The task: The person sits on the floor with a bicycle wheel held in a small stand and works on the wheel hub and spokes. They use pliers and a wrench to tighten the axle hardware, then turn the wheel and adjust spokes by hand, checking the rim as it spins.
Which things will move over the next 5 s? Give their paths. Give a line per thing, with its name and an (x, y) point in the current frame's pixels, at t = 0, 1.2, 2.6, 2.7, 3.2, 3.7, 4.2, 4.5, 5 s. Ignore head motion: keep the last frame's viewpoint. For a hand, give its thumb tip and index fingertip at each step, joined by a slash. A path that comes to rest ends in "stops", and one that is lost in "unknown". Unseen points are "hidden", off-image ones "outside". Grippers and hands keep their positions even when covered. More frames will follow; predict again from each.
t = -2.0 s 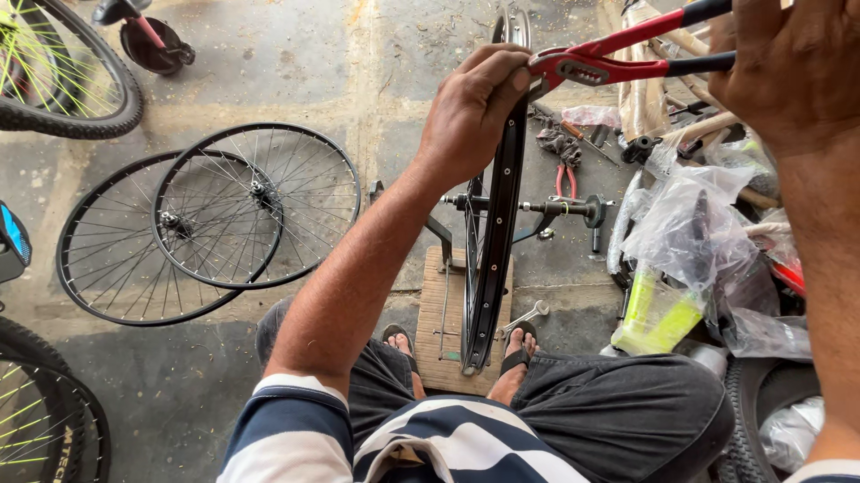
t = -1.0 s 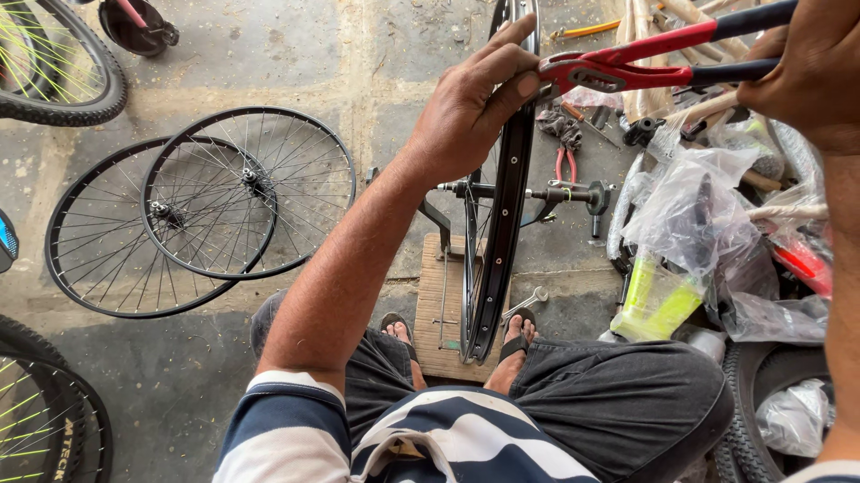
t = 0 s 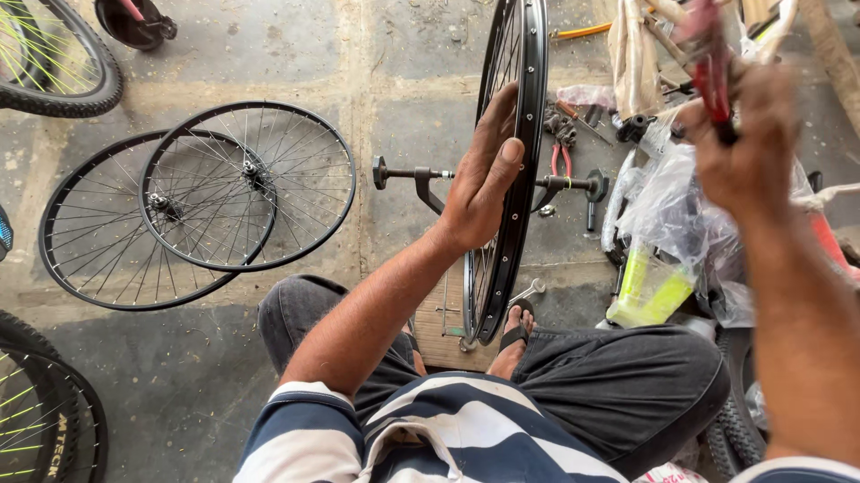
large red groove-joint pliers: (712, 67) (577, 193) (638, 20) (639, 20) (636, 22) (637, 23) (634, 26) (642, 19) (701, 66)
left hand: (511, 146)/(505, 88) (525, 251)/(496, 152) (543, 169)/(506, 74) (540, 131)/(502, 59) (539, 35)/(544, 24) (546, 31)/(548, 23) (548, 30)/(547, 22) (541, 27)/(548, 16) (493, 61)/(506, 40)
right hand: (689, 111)/(711, 101) (558, 242)/(544, 247) (791, 10)/outside (791, 12)/outside (770, 12)/outside (776, 3)/outside (773, 9)/outside (771, 8)/outside (672, 122)/(734, 88)

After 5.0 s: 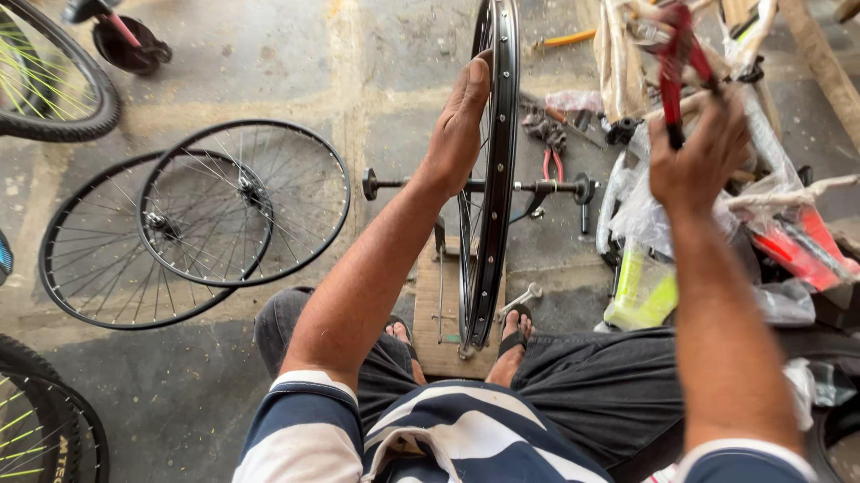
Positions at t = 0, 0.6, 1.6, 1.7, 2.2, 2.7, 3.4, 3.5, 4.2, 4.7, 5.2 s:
black-rimmed spoked bicycle wheel: (488, 185) (499, 264) (499, 264) (499, 264) (499, 264) (501, 268) (533, 277) (530, 276) (535, 283) (529, 283) (530, 288)
large red groove-joint pliers: (679, 70) hidden (555, 289) stops
round silver spoke wrench: hidden hidden hidden hidden hidden hidden hidden hidden (520, 314) (516, 317) (490, 320)
left hand: (473, 73)/(486, 52) (440, 330)/(446, 331) (469, 378)/(470, 355) (469, 377)/(470, 355) (472, 377)/(473, 355) (483, 380)/(475, 354) (496, 299)/(481, 266) (495, 301)/(483, 268) (484, 291)/(486, 284) (490, 293)/(492, 287) (491, 292)/(493, 286)
right hand: (654, 125)/(712, 89) (557, 277)/(551, 289) (505, 335)/(505, 327) (507, 335)/(510, 330) (509, 325)/(508, 328) (504, 328)/(502, 320) (474, 343)/(479, 324) (475, 343)/(479, 324) (514, 315)/(508, 303) (511, 318)/(509, 306) (493, 323)/(492, 311)

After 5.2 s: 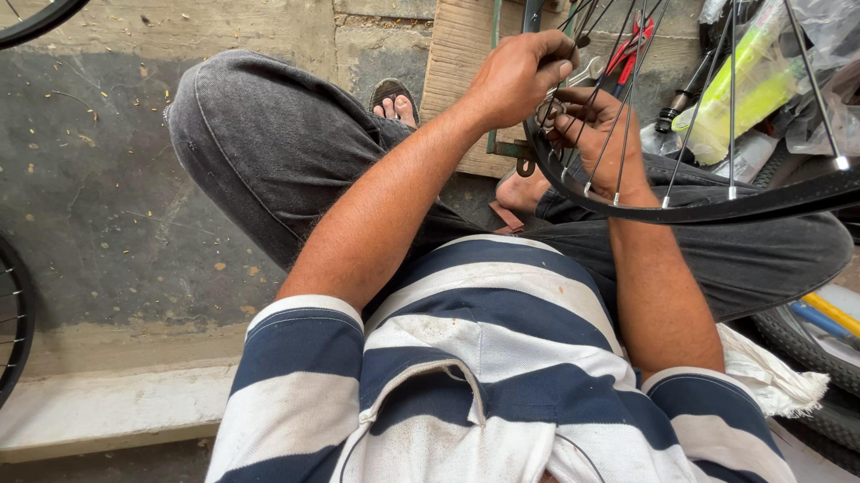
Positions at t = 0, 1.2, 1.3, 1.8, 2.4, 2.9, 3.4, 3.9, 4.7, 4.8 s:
black-rimmed spoked bicycle wheel: (672, 87) (690, 55) (686, 64) (672, 89) (663, 92) (682, 60) (670, 71) (673, 80) stops
round silver spoke wrench: (550, 110) (549, 112) (560, 130) (536, 108) (547, 124) (577, 147) (555, 125) (559, 135) (566, 151) (567, 154)
left hand: (568, 66)/(570, 54) (557, 128)/(556, 105) (556, 125)/(562, 106) (546, 118)/(542, 93) (553, 136)/(550, 114) (588, 160)/(600, 131) (558, 150)/(566, 123) (595, 85)/(583, 27) (604, 92)/(586, 31) (613, 98)/(596, 42)
right hand: (555, 116)/(556, 95) (553, 170)/(560, 158) (555, 177)/(563, 166) (563, 192)/(574, 180) (582, 197)/(592, 191) (642, 197)/(654, 190) (609, 153)/(605, 126) (562, 125)/(559, 100) (544, 124)/(550, 95) (566, 142)/(558, 113)

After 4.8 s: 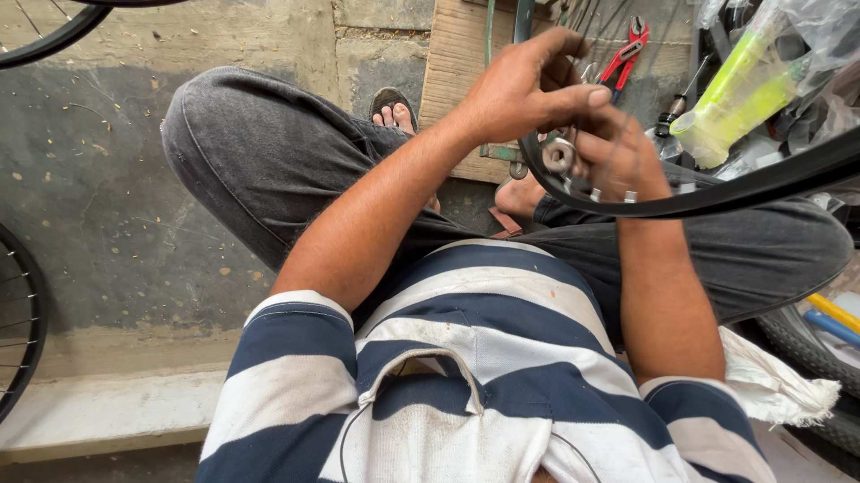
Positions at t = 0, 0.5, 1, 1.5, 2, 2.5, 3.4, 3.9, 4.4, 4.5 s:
round silver spoke wrench: (558, 156) (567, 165) (577, 174) (588, 181) (578, 112) (539, 128) (543, 147) (560, 159) (540, 123) (539, 120)
left hand: (600, 100)/(584, 46) (583, 95)/(570, 42) (614, 104)/(599, 73) (630, 104)/(612, 79) (581, 49)/outside (587, 77)/(560, 10) (599, 83)/(569, 23) (605, 82)/(574, 43) (561, 73)/(564, 67) (557, 74)/(560, 67)
right hand: (556, 144)/(549, 116) (521, 133)/(541, 113) (588, 183)/(562, 153) (604, 186)/(575, 155) (565, 131)/(569, 98) (543, 139)/(538, 113) (532, 150)/(546, 131) (566, 167)/(552, 137) (545, 134)/(547, 112) (536, 135)/(546, 119)

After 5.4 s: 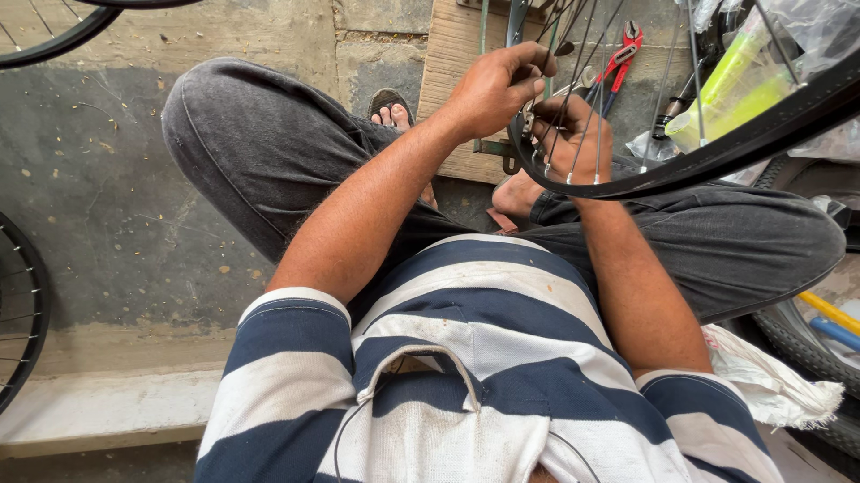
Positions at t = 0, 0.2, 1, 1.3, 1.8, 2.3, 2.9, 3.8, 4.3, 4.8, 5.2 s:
black-rimmed spoked bicycle wheel: (658, 78) (657, 77) (656, 77) (655, 80) (631, 73) (621, 77) (624, 99) (637, 85) (665, 77) (669, 72) (662, 61)
round silver spoke wrench: (529, 123) (541, 131) (532, 117) (531, 123) (532, 118) (547, 106) (564, 92) (560, 106) (540, 117) (526, 119) (529, 111)
left hand: (540, 84)/(548, 71) (543, 122)/(555, 96) (544, 88)/(548, 80) (541, 96)/(544, 92) (532, 130)/(517, 99) (598, 145)/(597, 102) (505, 188)/(512, 166) (509, 154)/(519, 133) (552, 80)/(549, 70) (549, 84)/(551, 76) (549, 54)/(546, 43)
right hand: (536, 123)/(540, 111) (547, 131)/(541, 111) (545, 122)/(543, 106) (546, 127)/(542, 115) (544, 121)/(540, 104) (538, 82)/(551, 72) (570, 106)/(562, 99) (566, 110)/(562, 95) (547, 124)/(543, 101) (521, 132)/(545, 113) (522, 123)/(528, 95)

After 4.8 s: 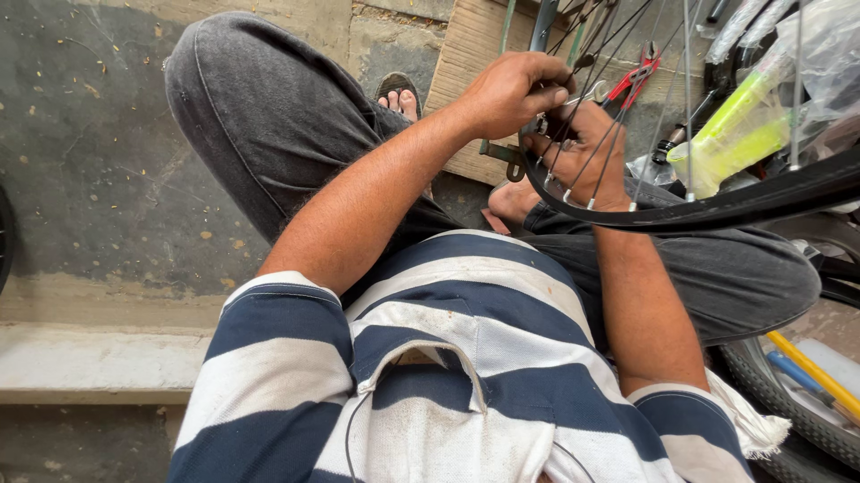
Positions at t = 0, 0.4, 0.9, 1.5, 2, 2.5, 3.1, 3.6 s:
black-rimmed spoked bicycle wheel: (679, 101) (676, 89) (637, 102) (651, 114) (643, 115) (640, 118) (611, 108) (514, 59)
round silver spoke wrench: (535, 127) (539, 119) (583, 91) (598, 92) (604, 88) (601, 91) (732, 118) hidden
left hand: (563, 96)/(566, 87) (569, 66)/(566, 54) (561, 225)/(580, 187) (557, 231)/(565, 197) (506, 190)/(516, 169) (513, 191)/(525, 168) (486, 171)/(513, 139) (491, 164)/(517, 141)
right hand: (527, 140)/(554, 123) (530, 131)/(540, 103) (566, 100)/(592, 76) (581, 97)/(604, 75) (585, 94)/(611, 72) (583, 92)/(609, 71) (698, 135)/(730, 115) (729, 215)/(744, 206)

